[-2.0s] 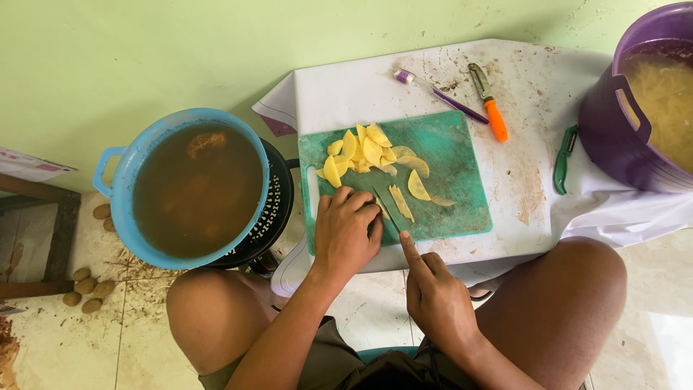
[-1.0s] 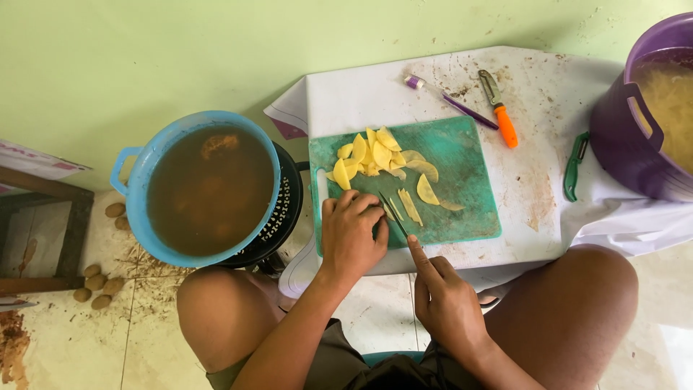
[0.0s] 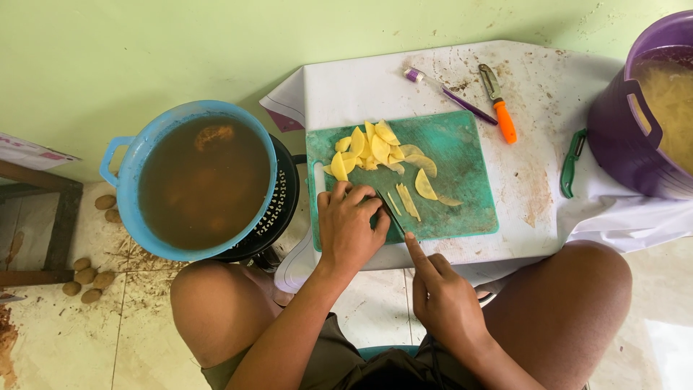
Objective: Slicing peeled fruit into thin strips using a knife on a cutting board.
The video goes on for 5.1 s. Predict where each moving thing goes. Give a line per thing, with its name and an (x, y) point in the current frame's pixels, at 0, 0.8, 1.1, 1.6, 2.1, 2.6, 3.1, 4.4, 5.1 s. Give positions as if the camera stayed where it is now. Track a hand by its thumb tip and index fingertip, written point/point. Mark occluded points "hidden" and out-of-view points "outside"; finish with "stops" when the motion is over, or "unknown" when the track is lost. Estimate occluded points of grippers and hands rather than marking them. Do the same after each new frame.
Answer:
black-handled kitchen knife: (403, 232) (417, 227) (417, 227) (414, 230) (409, 232) (403, 230) (398, 238) (387, 230) (388, 233)
yellow potato slice: (393, 205) (410, 199) stops
thin translucent potato slice: hidden (361, 198) (363, 201) (364, 205) (371, 216) (376, 218) stops
left hand: (382, 208)/(379, 206) (349, 200)/(352, 191) (350, 203)/(359, 182) (344, 206)/(358, 200) (365, 206)/(371, 191) (368, 214)/(369, 208) (366, 218)/(367, 205) (364, 215)/(368, 214) (364, 217)/(368, 215)
right hand: (424, 278)/(412, 235) (440, 271)/(423, 233) (439, 269)/(424, 231) (432, 267)/(420, 233) (426, 269)/(415, 233) (415, 267)/(408, 232) (410, 276)/(402, 241) (400, 271)/(390, 232) (403, 276)/(392, 236)

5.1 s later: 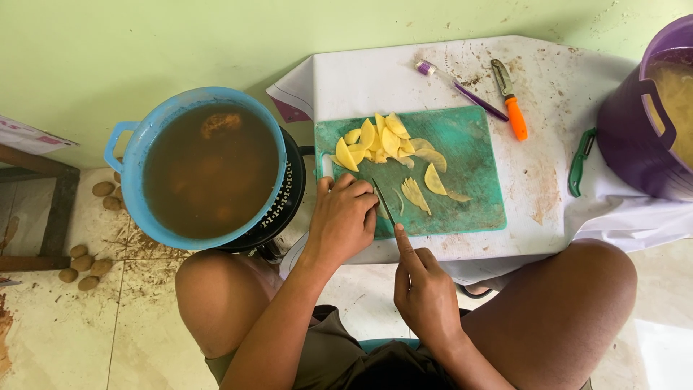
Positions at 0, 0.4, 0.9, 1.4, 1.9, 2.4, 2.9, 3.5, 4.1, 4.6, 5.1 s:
black-handled kitchen knife: (394, 224) (391, 227) (393, 230) (399, 231) (394, 229) (390, 226) (394, 227) (393, 230) (391, 230) (395, 235) (394, 241)
thin translucent potato slice: (382, 209) (381, 210) (381, 210) (384, 207) (382, 207) (380, 207) (382, 206) (381, 205) (381, 204) (382, 202) (397, 195)
left hand: (369, 208)/(374, 205) (368, 208)/(375, 203) (366, 208)/(373, 205) (370, 205)/(375, 206) (367, 209)/(373, 207) (366, 207)/(371, 209) (366, 208)/(372, 207) (366, 207)/(371, 209) (365, 209)/(370, 210) (365, 207)/(370, 208) (358, 192)/(358, 190)
right hand: (407, 267)/(398, 227) (404, 269)/(395, 228) (406, 272)/(397, 231) (412, 275)/(404, 235) (406, 271)/(398, 230) (403, 269)/(395, 228) (407, 270)/(398, 230) (407, 272)/(398, 233) (405, 272)/(396, 231) (411, 278)/(400, 237) (419, 282)/(402, 248)

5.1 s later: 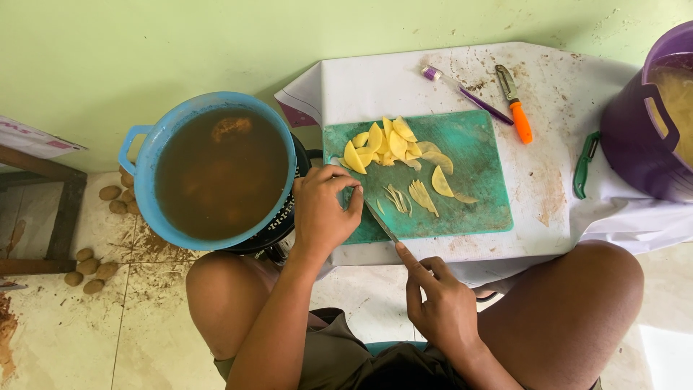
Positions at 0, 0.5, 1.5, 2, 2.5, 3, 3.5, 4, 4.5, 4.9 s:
black-handled kitchen knife: (394, 239) (435, 222) (481, 208) (437, 217) (406, 224) (388, 222) (386, 222) (384, 219) (399, 227) (390, 225)
yellow half-moon potato slice: (441, 182) (441, 182) (432, 170) (366, 207) (369, 201) stops
left hand: (358, 191)/(358, 189) (372, 194)/(372, 186) (423, 181)/(436, 168) (359, 197)/(367, 177) (356, 200)/(362, 186) (363, 209)/(366, 203) stops
right hand: (418, 279)/(402, 246) (444, 256)/(443, 221) (488, 234)/(488, 203) (449, 247)/(443, 215) (417, 258)/(412, 224) (406, 259)/(392, 223) (407, 258)/(392, 223) (402, 255)/(389, 217) (418, 268)/(406, 231) (409, 264)/(395, 227)

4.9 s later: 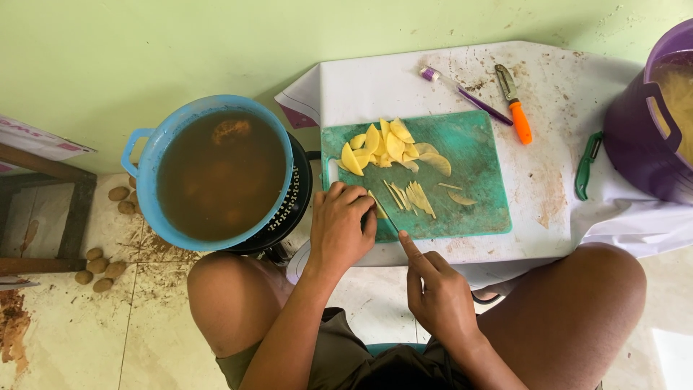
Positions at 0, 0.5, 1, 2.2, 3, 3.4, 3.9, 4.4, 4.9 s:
right hand: (418, 271)/(403, 233) (411, 266)/(397, 229) (416, 269)/(404, 231) (411, 270)/(399, 232) (408, 273)/(396, 233) (414, 265)/(402, 227) (407, 271)/(396, 231) (400, 265)/(391, 228) (408, 270)/(398, 232)

